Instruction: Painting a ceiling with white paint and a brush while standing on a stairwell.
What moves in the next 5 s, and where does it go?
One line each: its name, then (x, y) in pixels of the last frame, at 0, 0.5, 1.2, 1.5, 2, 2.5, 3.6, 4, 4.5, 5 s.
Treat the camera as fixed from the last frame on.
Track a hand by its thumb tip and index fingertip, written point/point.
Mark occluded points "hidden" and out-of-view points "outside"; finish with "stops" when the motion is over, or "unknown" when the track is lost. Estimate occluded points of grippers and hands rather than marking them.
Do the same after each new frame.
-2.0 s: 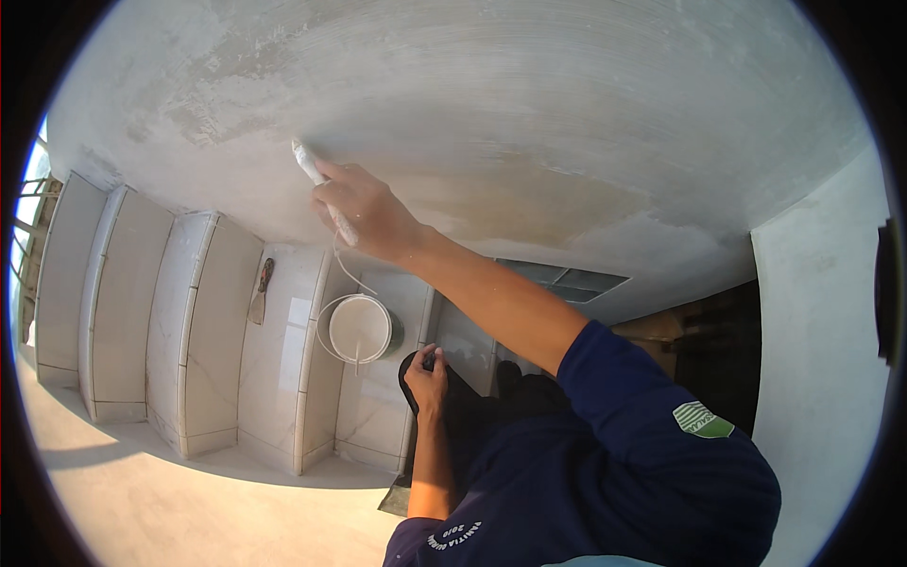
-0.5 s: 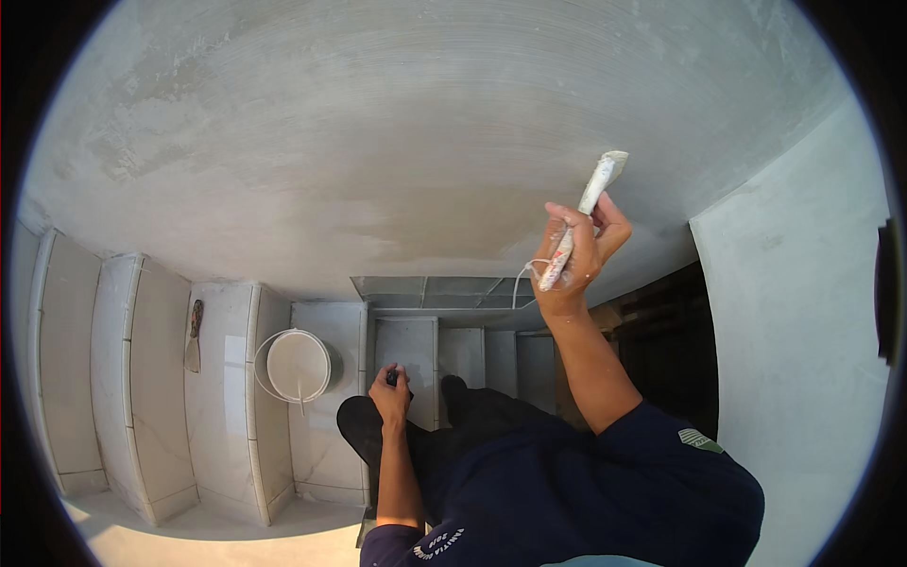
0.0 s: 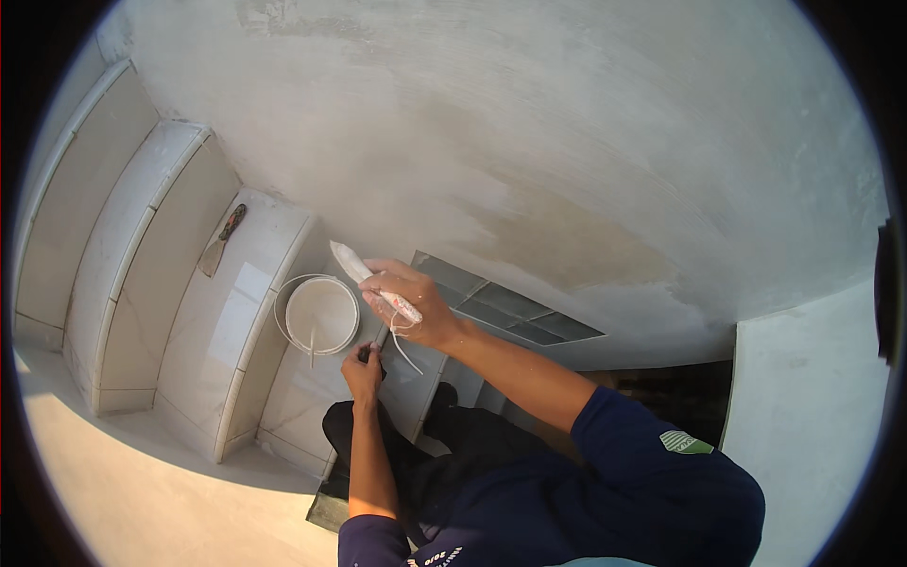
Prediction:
white paint brush: (371, 282) (293, 311) (295, 305) (285, 294) (395, 239) (692, 308) (674, 271) (685, 262) (711, 299) (762, 331)
small dark folded sandpaper: (366, 354) (303, 375) (295, 370) (300, 360) (384, 345) (402, 332) (415, 336) (460, 339) (537, 331) (537, 342)
left hand: (372, 344)/(370, 345) (304, 363)/(296, 362) (296, 358)/(291, 358) (300, 350)/(296, 350) (387, 337)/(385, 338) (412, 322)/(408, 322) (432, 322)/(426, 322) (477, 329)/(469, 328) (551, 328)/(542, 325) (552, 339)/(540, 335)
right hand: (365, 293)/(361, 282) (291, 315)/(292, 309) (292, 304)/(294, 299) (285, 293)/(293, 288) (387, 254)/(399, 251) (677, 310)/(682, 310) (657, 273)/(663, 275) (677, 277)/(683, 277) (703, 306)/(710, 311) (753, 329)/(761, 330)

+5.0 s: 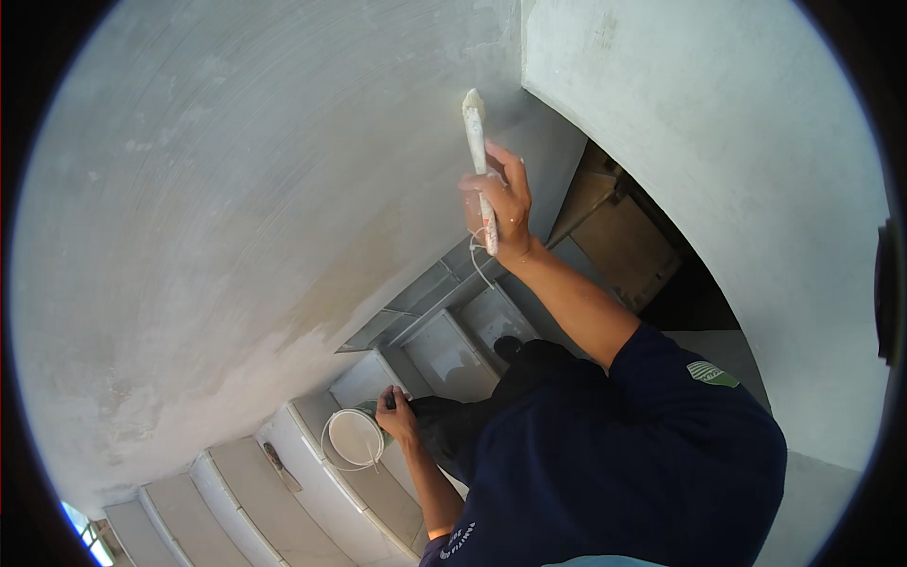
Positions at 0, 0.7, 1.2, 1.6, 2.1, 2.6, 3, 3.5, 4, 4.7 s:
white paint brush: (480, 166) (501, 186) (229, 415) (446, 240) (204, 444) (497, 210) (189, 501) (453, 304) (275, 422) (332, 352)
small dark folded sandpaper: (391, 400) (363, 437) (350, 443) (361, 460) (373, 457) (360, 461) (372, 473) (365, 452) (400, 437) (393, 444)
left hand: (395, 387)/(393, 387) (363, 425)/(364, 423) (349, 432)/(350, 429) (357, 448)/(358, 445) (369, 445)/(369, 441) (358, 450)/(359, 447) (368, 462)/(368, 457) (358, 445)/(359, 440) (395, 427)/(395, 423) (386, 432)/(395, 434)
right hand: (468, 186)/(468, 181) (483, 191)/(484, 199) (246, 425)/(238, 424) (438, 247)/(445, 245) (225, 453)/(217, 457) (477, 207)/(475, 196) (209, 512)/(200, 514) (450, 314)/(453, 293) (288, 431)/(283, 428) (322, 365)/(322, 359)

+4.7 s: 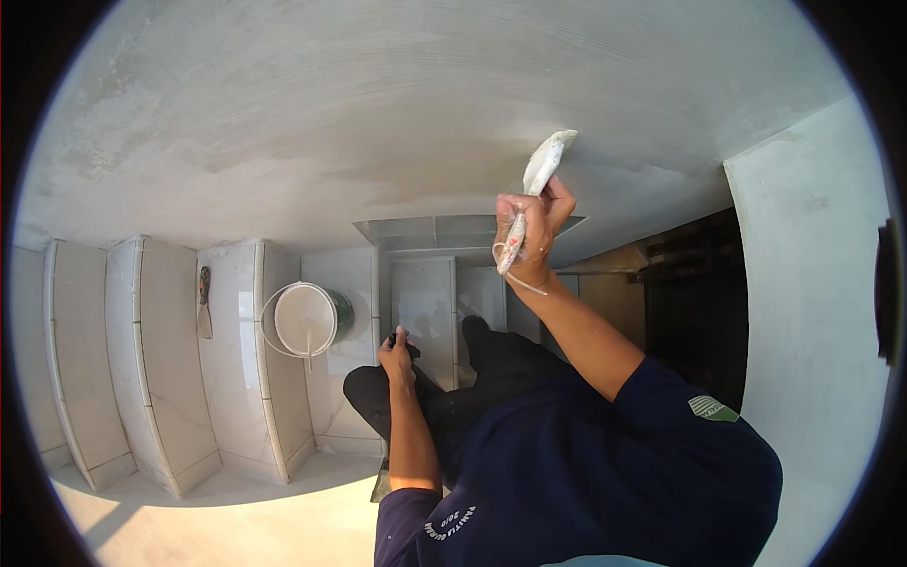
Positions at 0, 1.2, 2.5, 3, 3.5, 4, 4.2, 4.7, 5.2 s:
white paint brush: (530, 196) (290, 331) (279, 271) (543, 225) (300, 212) (553, 208) (334, 210) (665, 214) (299, 198)
small dark folded sandpaper: (397, 342) (299, 384) (327, 351) (369, 323) (377, 323) (391, 319) (395, 323) (410, 307) (400, 321)
thin white stirring stick: (309, 349) (295, 369) (318, 339) (330, 329) stops
left hand: (400, 325)/(404, 332) (291, 375)/(288, 374) (317, 341)/(308, 356) (368, 309)/(365, 308) (378, 310)/(374, 308) (398, 306)/(392, 302) (402, 310)/(396, 308) (416, 297)/(409, 292) (409, 310)/(402, 306)
right hand: (497, 197)/(506, 192) (288, 340)/(288, 337) (281, 280)/(282, 275) (534, 232)/(544, 238) (312, 229)/(309, 225) (536, 201)/(550, 214) (321, 224)/(325, 227) (658, 210)/(665, 227) (295, 225)/(296, 220)

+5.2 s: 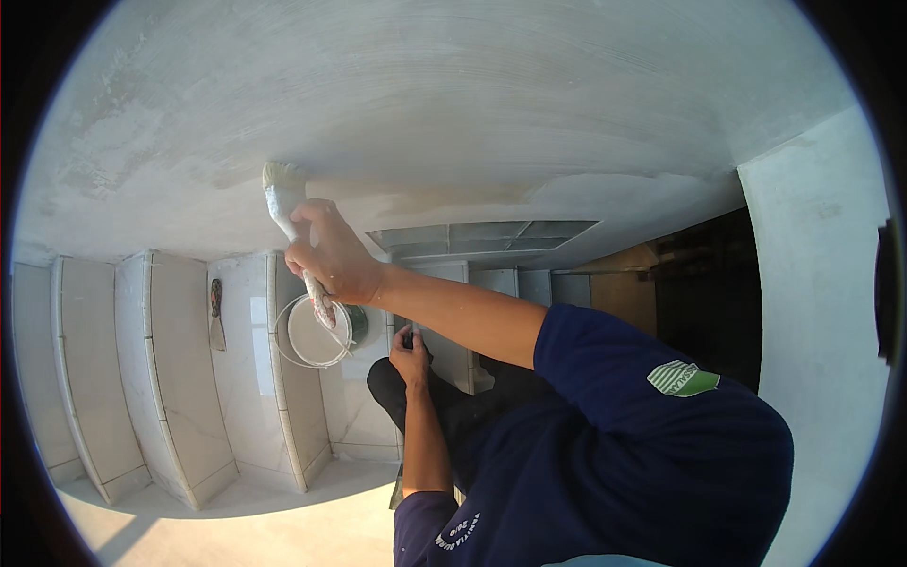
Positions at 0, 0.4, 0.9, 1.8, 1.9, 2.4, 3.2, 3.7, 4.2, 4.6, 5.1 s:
white paint brush: (298, 238) (640, 205) (338, 288) (465, 204) (370, 243) (757, 222) (738, 204) (257, 232) (736, 190) (662, 138) (762, 144)
small dark folded sandpaper: (410, 340) (419, 327) (409, 354) (423, 337) (430, 335) (447, 325) (439, 332) (404, 350) (425, 343) (434, 338) (445, 334)
left hand: (417, 329)/(410, 325) (427, 316)/(419, 313) (418, 345)/(411, 340) (430, 325)/(421, 323) (439, 323)/(430, 320) (458, 317)/(449, 313) (448, 326)/(440, 320) (413, 340)/(405, 335) (433, 334)/(424, 328) (444, 330)/(436, 326) (456, 326)/(447, 322)
right hand: (296, 265)/(297, 262) (633, 204)/(642, 221) (341, 315)/(343, 314) (438, 235)/(459, 236) (371, 276)/(385, 271) (748, 213)/(751, 231) (732, 203)/(739, 225) (244, 270)/(258, 271) (729, 192)/(736, 216) (608, 141)/(637, 152) (751, 145)/(762, 172)

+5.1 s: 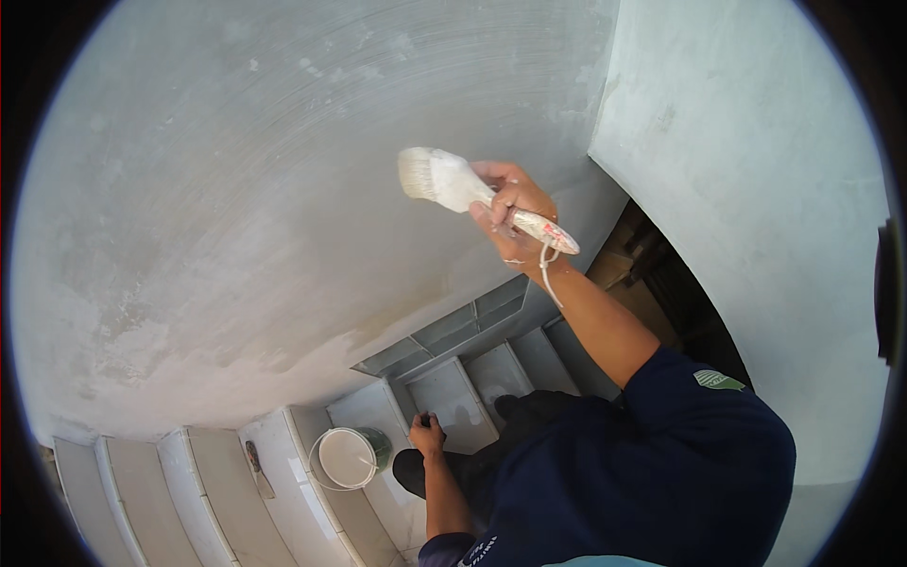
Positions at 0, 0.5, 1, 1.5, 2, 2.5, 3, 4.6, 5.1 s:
white paint brush: (482, 197) (375, 251) (568, 166) (385, 316) (359, 282) (407, 227) (238, 313) (485, 241) (184, 473)
small dark folded sandpaper: (427, 421) (426, 427) (432, 423) (421, 426) (415, 431) (402, 434) (401, 445) (394, 449) (398, 464)
left hand: (432, 412)/(425, 412) (434, 418)/(429, 417) (438, 415)/(432, 414) (428, 418)/(422, 418) (418, 423)/(412, 421) (406, 428)/(400, 426) (404, 436)/(399, 434) (397, 441)/(391, 439) (400, 457)/(395, 455)
right hand: (472, 207)/(494, 216) (366, 286)/(378, 279) (558, 172)/(575, 183) (402, 310)/(411, 315) (343, 294)/(349, 297) (401, 236)/(426, 245) (232, 329)/(231, 331) (455, 237)/(476, 257) (183, 472)/(179, 483)

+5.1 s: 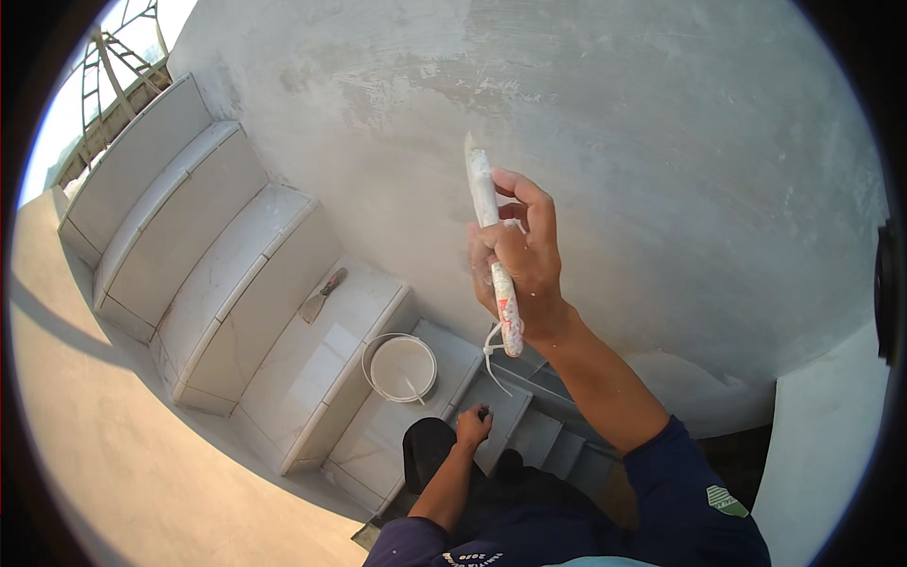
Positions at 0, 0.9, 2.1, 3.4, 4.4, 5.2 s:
white paint brush: (492, 241) (378, 240) (525, 393) (562, 393) (455, 359) (458, 371)
small dark folded sandpaper: (482, 414) (449, 428) (375, 390) (418, 348) (443, 431) (497, 431)
paint bucket with white handle: (402, 369) (402, 369) (402, 369) (411, 345) (421, 355) (421, 355)
left hand: (491, 411)/(485, 405) (457, 423)/(450, 418) (374, 379)/(355, 378) (415, 336)/(414, 339) (442, 428)/(441, 423) (487, 441)/(486, 433)
right hand: (474, 237)/(478, 240) (378, 245)/(388, 247) (521, 404)/(529, 397) (560, 407)/(560, 397) (470, 360)/(467, 359) (490, 428)/(490, 431)

